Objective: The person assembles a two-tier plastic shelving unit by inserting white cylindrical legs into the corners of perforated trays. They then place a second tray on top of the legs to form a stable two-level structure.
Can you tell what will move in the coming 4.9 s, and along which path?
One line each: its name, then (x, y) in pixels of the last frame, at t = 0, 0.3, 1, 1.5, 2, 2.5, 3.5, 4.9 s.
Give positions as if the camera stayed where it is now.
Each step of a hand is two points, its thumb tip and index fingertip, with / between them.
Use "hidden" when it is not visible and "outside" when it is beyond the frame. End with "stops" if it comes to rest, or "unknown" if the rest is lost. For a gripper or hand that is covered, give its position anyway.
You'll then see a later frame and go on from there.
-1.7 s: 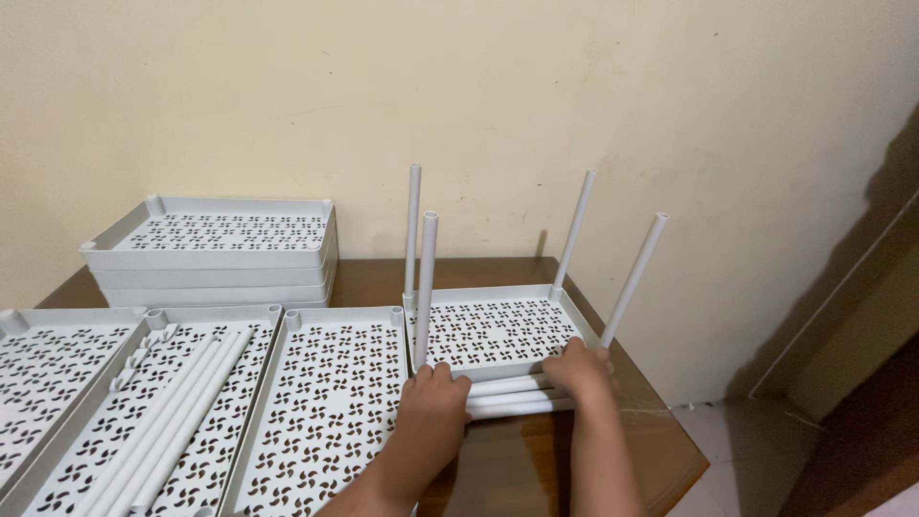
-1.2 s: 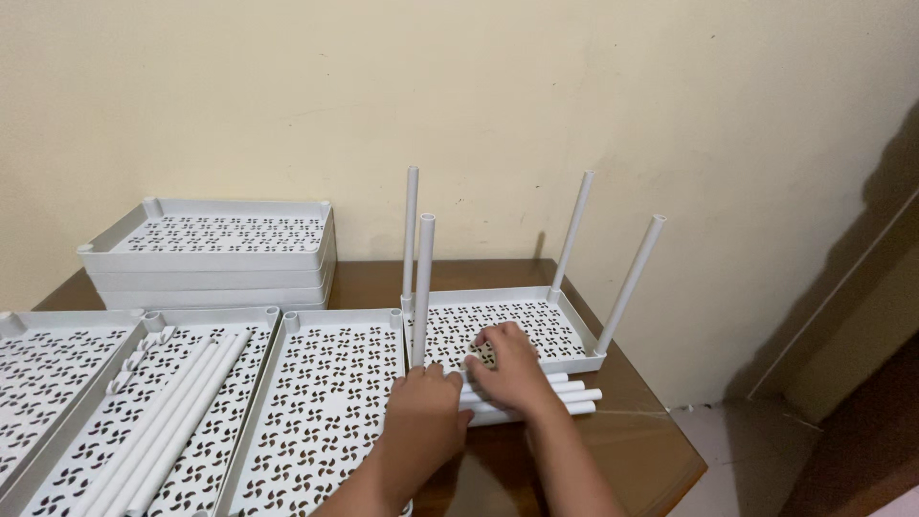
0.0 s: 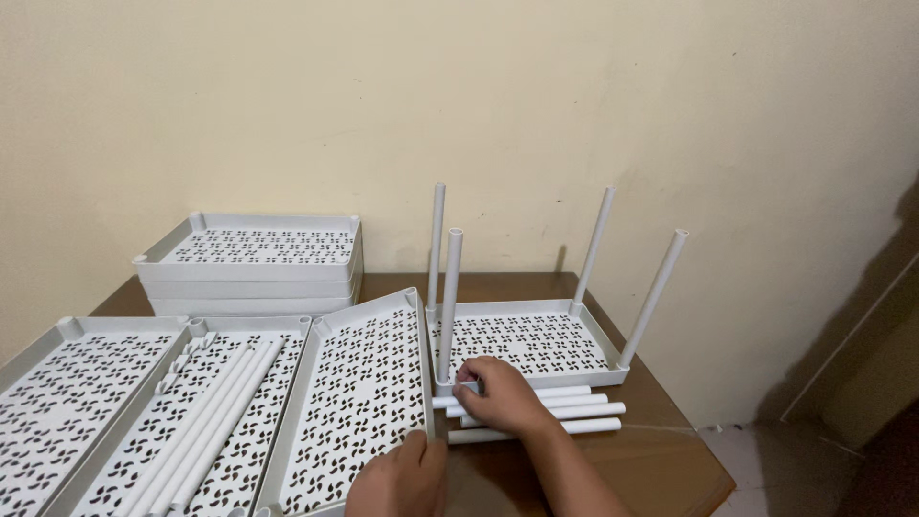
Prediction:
white perforated tray with four legs: (523, 345) (522, 346) (501, 342) (497, 347) (462, 341) (438, 344) stops
white perforated tray: (359, 395) (369, 382) (361, 291) (381, 207) (402, 174) (431, 169) (450, 190) (444, 201)
left hand: (433, 465)/(428, 465) (442, 458)/(439, 438) (431, 409)/(428, 382) (428, 320)/(434, 302) (452, 278)/(459, 262) (476, 245)/(489, 235) (525, 241)/(522, 232) (503, 251)/(525, 199)
right hand: (457, 392)/(466, 385) (447, 393)/(450, 364) (441, 396)/(448, 392) (445, 374)/(443, 369) (459, 359)/(458, 375) (476, 354)/(473, 376) (473, 354)/(471, 379) (539, 214)/(521, 197)

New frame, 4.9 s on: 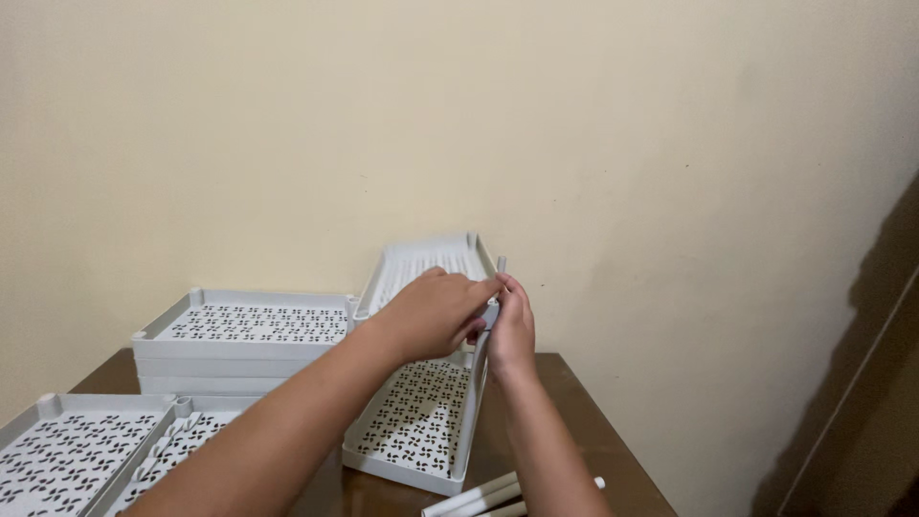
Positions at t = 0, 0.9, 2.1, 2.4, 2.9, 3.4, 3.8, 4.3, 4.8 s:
white perforated tray: (428, 279) (435, 259) (431, 272) (427, 271) stops
left hand: (480, 326)/(499, 280) (343, 293)/(390, 320) (379, 277)/(390, 309) (375, 278)/(391, 313) (369, 282)/(377, 313) (357, 279)/(378, 305) (357, 288)/(383, 319) (356, 291)/(377, 322) (420, 320)/(408, 285)
right hand: (513, 292)/(498, 275) (521, 299)/(508, 273) (510, 293)/(499, 275) (501, 286)/(474, 297) (498, 288)/(478, 313) stops

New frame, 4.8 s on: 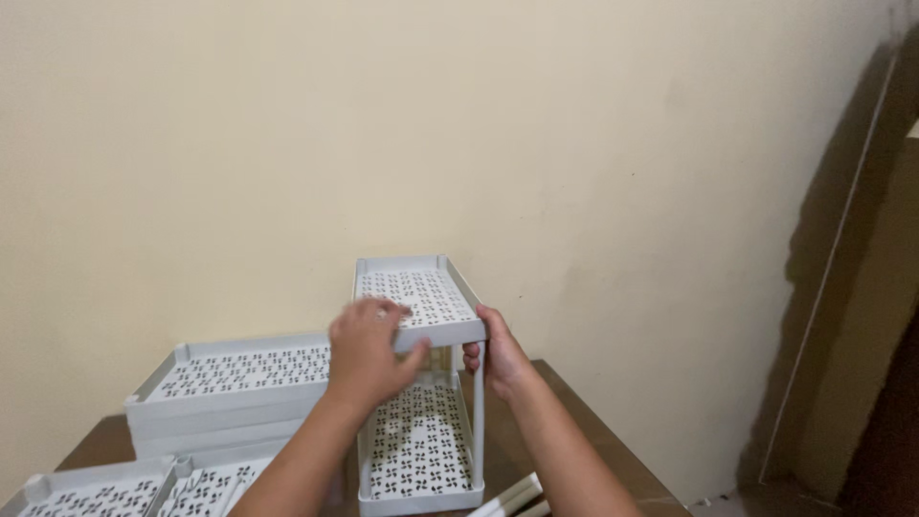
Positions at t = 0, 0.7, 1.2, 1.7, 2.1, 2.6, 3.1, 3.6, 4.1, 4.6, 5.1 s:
left hand: (418, 343)/(403, 311) (414, 335)/(400, 318) (350, 315)/(379, 351) (355, 320)/(378, 326) (357, 319)/(378, 331) (357, 318)/(377, 324) (353, 314)/(379, 328) (352, 316)/(379, 336) (351, 316)/(373, 341) (351, 314)/(377, 336) (347, 314)/(370, 338)

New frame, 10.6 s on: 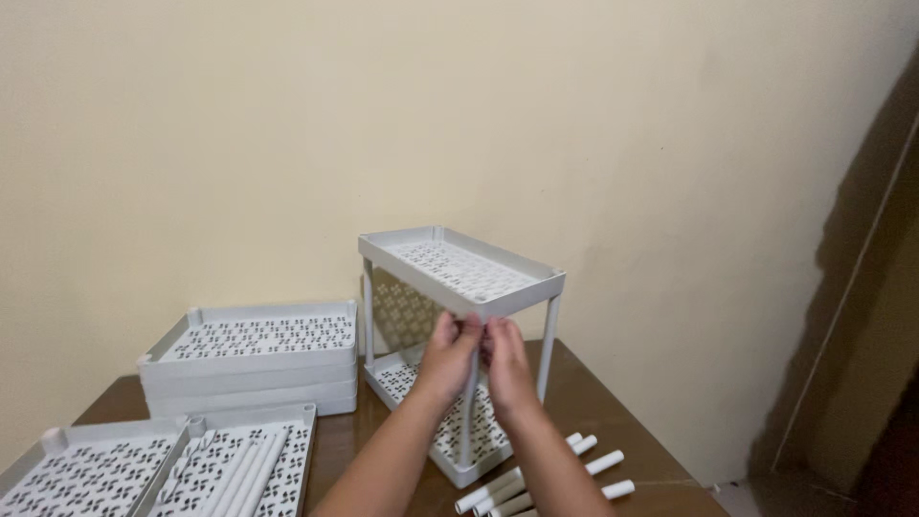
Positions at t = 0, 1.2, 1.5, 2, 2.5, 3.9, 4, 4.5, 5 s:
white perforated tray with four legs: (445, 409) (470, 405) (470, 405) (469, 411) stops
white perforated tray: (459, 269) (483, 271) (484, 270) (482, 269) (477, 269) stops
left hand: (480, 312)/(483, 316) (365, 258)/(375, 276) (366, 262)/(376, 282) (375, 261)/(392, 290) (379, 267)/(405, 301) (371, 267)/(382, 302) (367, 265)/(387, 301) (371, 269)/(383, 298) (368, 269)/(379, 305)
right hand: (498, 317)/(480, 318) (594, 302)/(568, 325) (597, 299)/(572, 325) (612, 281)/(585, 314) (602, 276)/(580, 316) (589, 271)/(578, 314) stops

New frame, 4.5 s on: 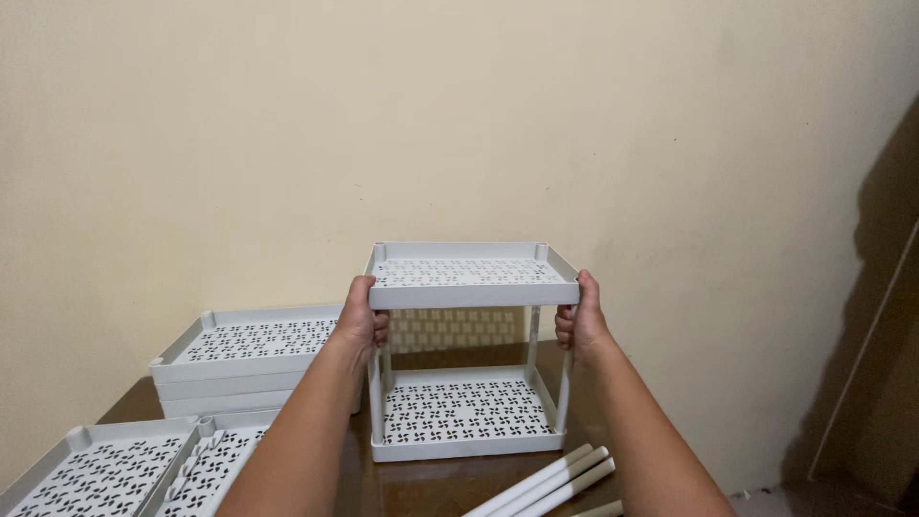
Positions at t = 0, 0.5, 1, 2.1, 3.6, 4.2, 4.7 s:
white perforated tray with four legs: (464, 414) (463, 411) (463, 413) (464, 418) (467, 417) (490, 407) (486, 407)
left hand: (369, 275)/(382, 303) (366, 275)/(379, 310) (361, 276)/(394, 314) (369, 291)/(401, 328) (404, 325)/(421, 329) (463, 326)/(462, 333) (380, 304)/(397, 254)
right hand: (588, 271)/(576, 313) (589, 270)/(577, 313) (590, 270)/(577, 312) (593, 269)/(572, 306) (440, 427)/(443, 399) (455, 429)/(450, 443) (478, 414)/(472, 428)

